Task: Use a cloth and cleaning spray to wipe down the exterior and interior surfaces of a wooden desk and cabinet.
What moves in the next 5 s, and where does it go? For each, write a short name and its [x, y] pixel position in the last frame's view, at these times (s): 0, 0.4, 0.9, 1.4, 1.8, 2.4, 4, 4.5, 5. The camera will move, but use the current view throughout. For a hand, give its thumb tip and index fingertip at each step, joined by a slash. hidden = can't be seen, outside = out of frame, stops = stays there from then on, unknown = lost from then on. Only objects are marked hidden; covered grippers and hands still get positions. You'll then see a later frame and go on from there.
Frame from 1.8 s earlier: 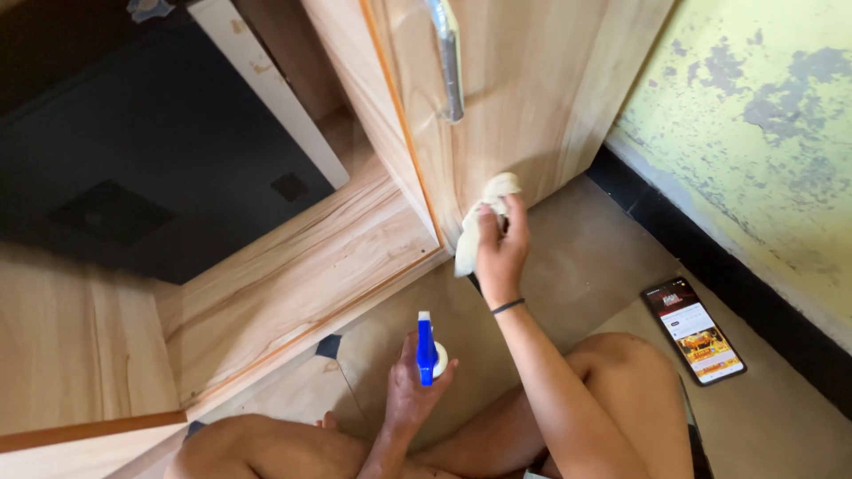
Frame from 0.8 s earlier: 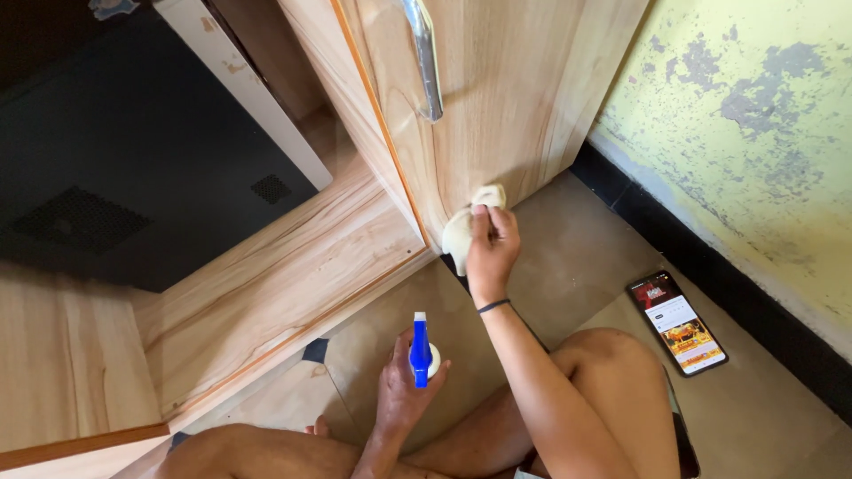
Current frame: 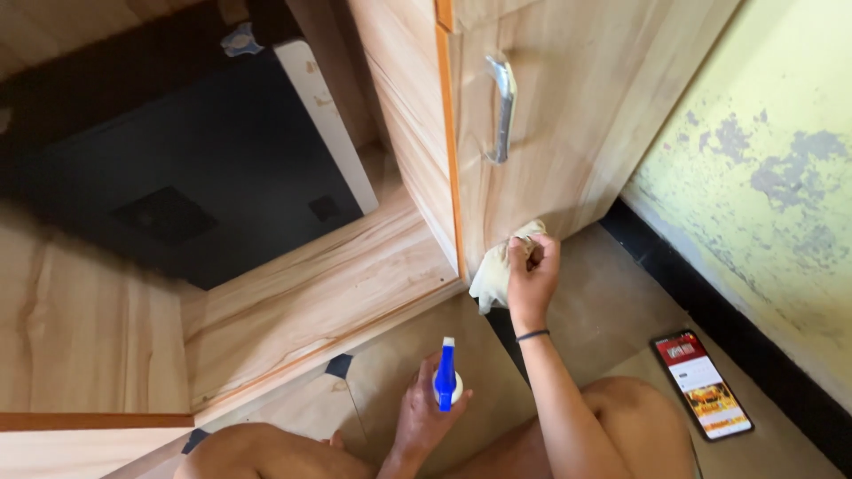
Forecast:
cream cleaning cloth: [499, 267] [501, 259] [488, 275] [453, 350] [449, 357] [465, 324] [509, 168] [494, 204] [488, 217]
spray bottle with blue nozzle: [447, 383] [449, 385] [450, 387] [435, 391] [431, 394] [437, 389] hidden [464, 389] [463, 399]
left hand: [468, 392]/[442, 352] [471, 398]/[438, 346] [467, 400]/[441, 347] [461, 397]/[428, 360] [455, 396]/[426, 361] [460, 393]/[429, 352] unknown
right hand: [515, 242]/[526, 240] [513, 242]/[522, 237] [501, 251]/[507, 244] [429, 323]/[423, 319] [424, 322]/[421, 331] [465, 281]/[456, 287] [523, 83]/[522, 97] [500, 195]/[506, 195] [519, 150]/[512, 155]

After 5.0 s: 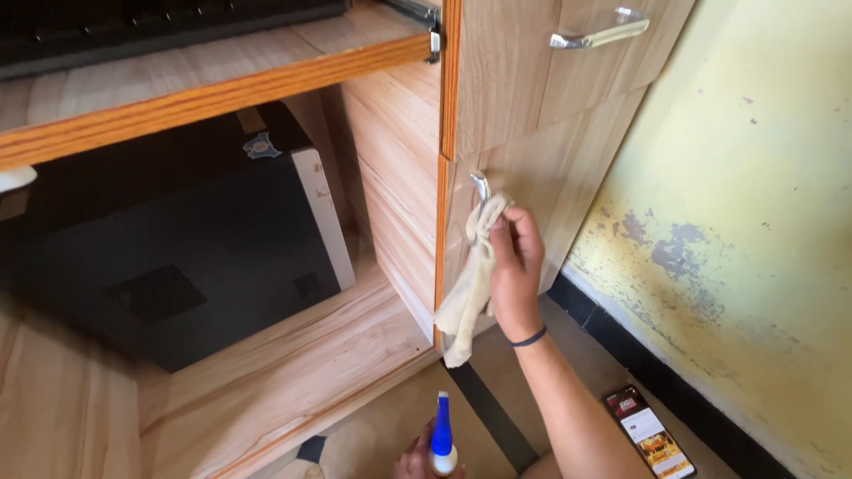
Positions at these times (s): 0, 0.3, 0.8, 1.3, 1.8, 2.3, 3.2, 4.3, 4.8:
cream cleaning cloth: [474, 273] [477, 275] [499, 231] [475, 315] [469, 317] [488, 324] [506, 324] [489, 287] [515, 308]
spray bottle with blue nozzle: [443, 454] [444, 451] [449, 448] [452, 446] [448, 439] [449, 430] [449, 431] [450, 427] [451, 425]
left hand: [459, 465]/[437, 410] [460, 464]/[437, 407] [467, 464]/[442, 405] [472, 458]/[444, 407] [473, 444]/[442, 406] [474, 436]/[443, 397] stops
right hand: [496, 221]/[490, 224] [490, 241]/[492, 243] [514, 185]/[516, 182] [477, 298]/[481, 291] [470, 308]/[476, 300] [487, 312]/[492, 304] [515, 297]/[518, 294] [491, 289]/[497, 285] [518, 286]/[524, 284]

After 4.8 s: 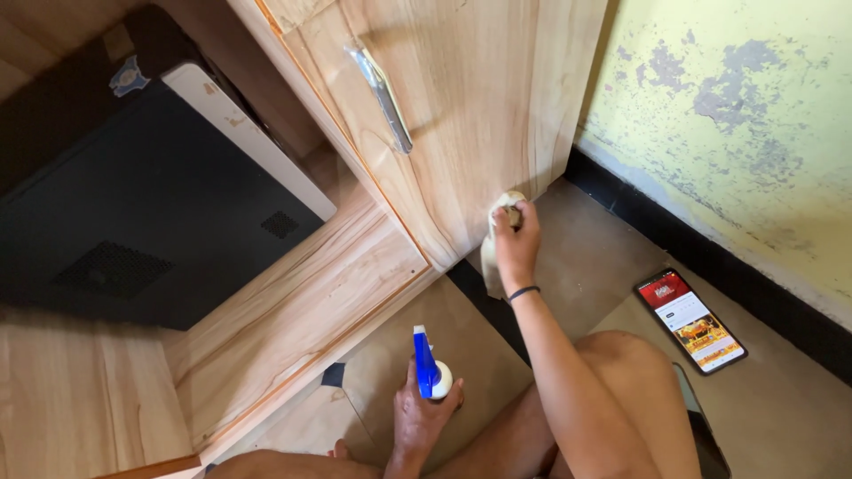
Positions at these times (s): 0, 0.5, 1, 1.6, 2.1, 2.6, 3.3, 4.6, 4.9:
cream cleaning cloth: [497, 236] [491, 242] [472, 218] [485, 206] [490, 243] [476, 221] [465, 239] [445, 312] [410, 324]
spray bottle with blue nozzle: [431, 375] [433, 377] [432, 377] [432, 377] [433, 378] [433, 378] [436, 376] [419, 378] [413, 387]
left hand: [460, 380]/[426, 348] [460, 382]/[428, 351] [460, 382]/[427, 349] [460, 383]/[429, 352] [461, 383]/[429, 350] [461, 383]/[428, 352] [462, 382]/[431, 354] [443, 376]/[421, 359] [436, 385]/[412, 362]
right hand: [496, 210]/[505, 205] [494, 212]/[503, 207] [466, 237]/[469, 213] [459, 230]/[479, 197] [485, 237]/[516, 197] [455, 244]/[464, 202] [443, 260]/[468, 220] [444, 302]/[428, 276] [407, 326]/[396, 307]

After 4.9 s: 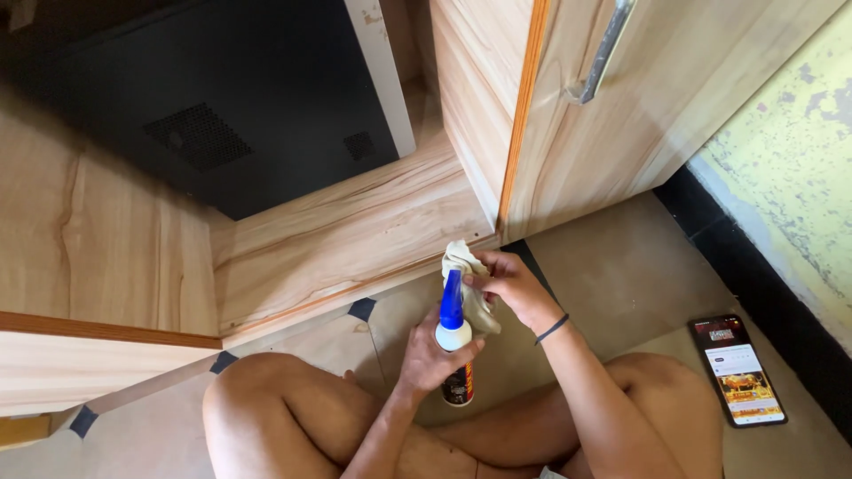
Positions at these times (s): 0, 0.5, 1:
cream cleaning cloth: [467, 279] [463, 272] [476, 255]
right hand: [466, 279]/[457, 259] [461, 279]/[457, 264] [481, 272]/[475, 257]

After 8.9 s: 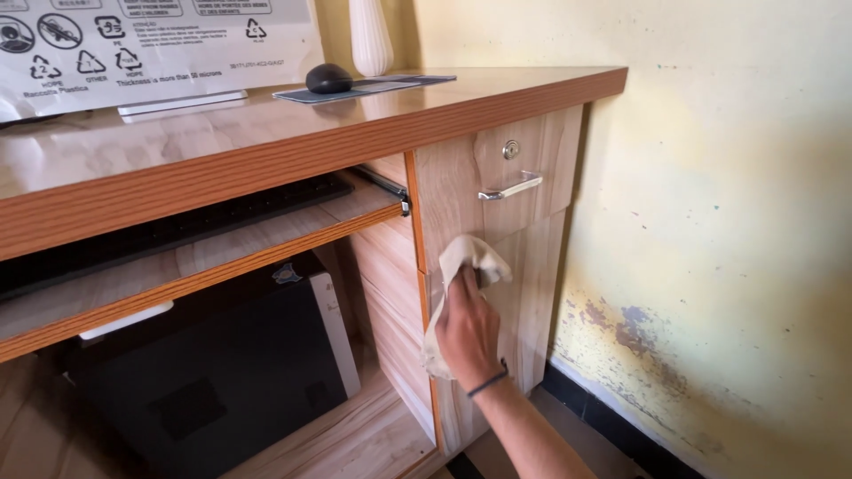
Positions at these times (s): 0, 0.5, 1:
cream cleaning cloth: [459, 279] [473, 202] [503, 315]
right hand: [448, 299]/[452, 271] [472, 184]/[482, 145] [505, 317]/[501, 299]

